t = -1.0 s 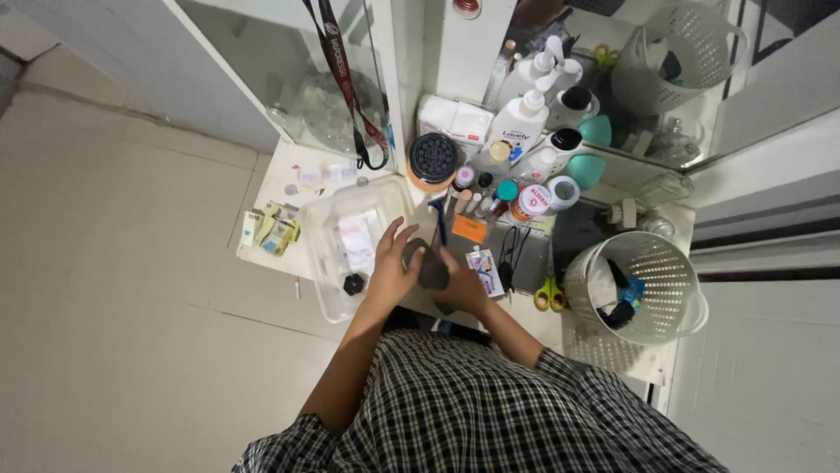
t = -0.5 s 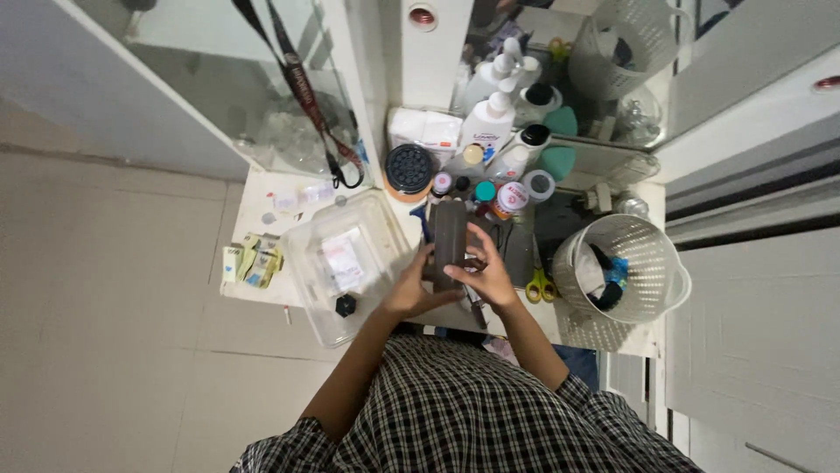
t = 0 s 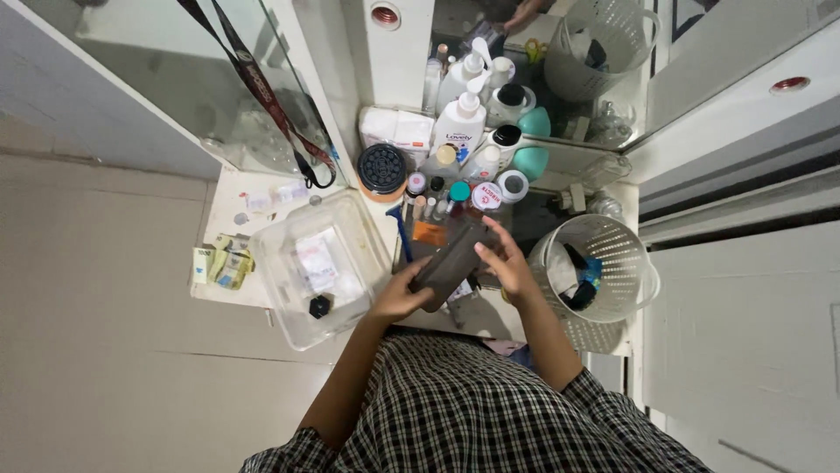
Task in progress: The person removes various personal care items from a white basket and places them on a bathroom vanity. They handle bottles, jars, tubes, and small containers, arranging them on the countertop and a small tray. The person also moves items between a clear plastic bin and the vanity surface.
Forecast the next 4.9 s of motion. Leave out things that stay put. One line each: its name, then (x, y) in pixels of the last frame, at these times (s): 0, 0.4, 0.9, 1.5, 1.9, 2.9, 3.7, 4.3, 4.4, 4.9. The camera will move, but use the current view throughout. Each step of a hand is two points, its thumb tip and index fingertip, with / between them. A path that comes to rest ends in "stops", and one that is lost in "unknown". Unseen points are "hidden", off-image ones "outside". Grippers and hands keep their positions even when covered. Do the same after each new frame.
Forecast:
gray glasses case: (450, 264) (473, 252) (413, 246) (360, 227) (363, 223) (362, 216) (366, 222) stops
black eyeglasses: (471, 252) (471, 252) (471, 252) (471, 252) (471, 252) (471, 252) (471, 251) (480, 253) (478, 253) (466, 273)
clear plastic bin: (322, 268) (322, 268) (300, 264) (290, 266) stops
left hand: (436, 291)/(436, 256) (400, 253)/(375, 248) (370, 263)/(348, 249) (369, 266)/(357, 235) (372, 270)/(369, 238) (388, 267)/(369, 234) (439, 283)/(420, 268) (463, 289)/(453, 271) (462, 281)/(459, 264) (461, 277)/(454, 269)
right hand: (476, 244)/(486, 217) (498, 249)/(508, 221) (442, 251)/(455, 233) (387, 234)/(408, 222) (386, 241)/(406, 215) (435, 251)/(440, 237) (465, 274)/(474, 270) (487, 268)/(489, 264) (487, 270)/(487, 266) (485, 288)/(484, 269)

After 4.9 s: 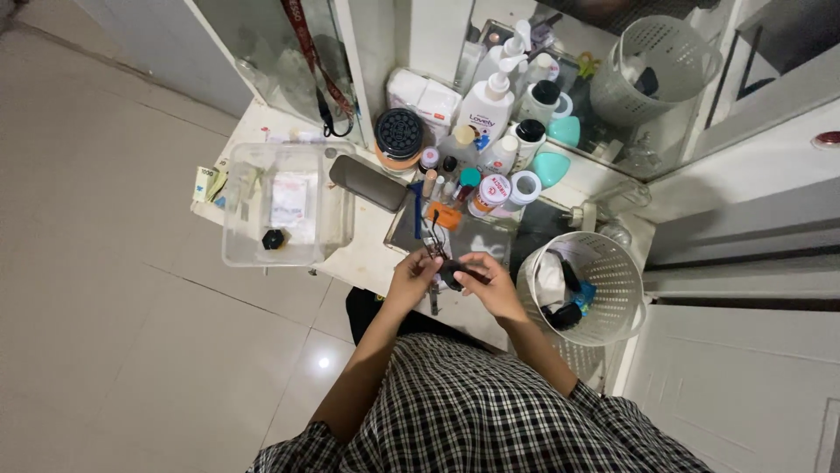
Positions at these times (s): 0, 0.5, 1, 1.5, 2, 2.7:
black eyeglasses: (441, 255) (378, 219) (361, 193) (376, 183) (376, 174) (376, 174)
small white and purple pouch: (437, 247) (428, 262) (425, 267) (426, 261) (431, 265) (431, 265)
left hand: (439, 261)/(435, 254) (384, 224)/(381, 223) (374, 199)/(364, 198) (386, 210)/(374, 197) (411, 257)/(412, 246) (425, 269)/(428, 261)
right hand: (456, 274)/(461, 257) (433, 258)/(433, 247) (412, 242)/(415, 241) (426, 251)/(429, 249) (463, 266)/(479, 254) (463, 276)/(483, 231)

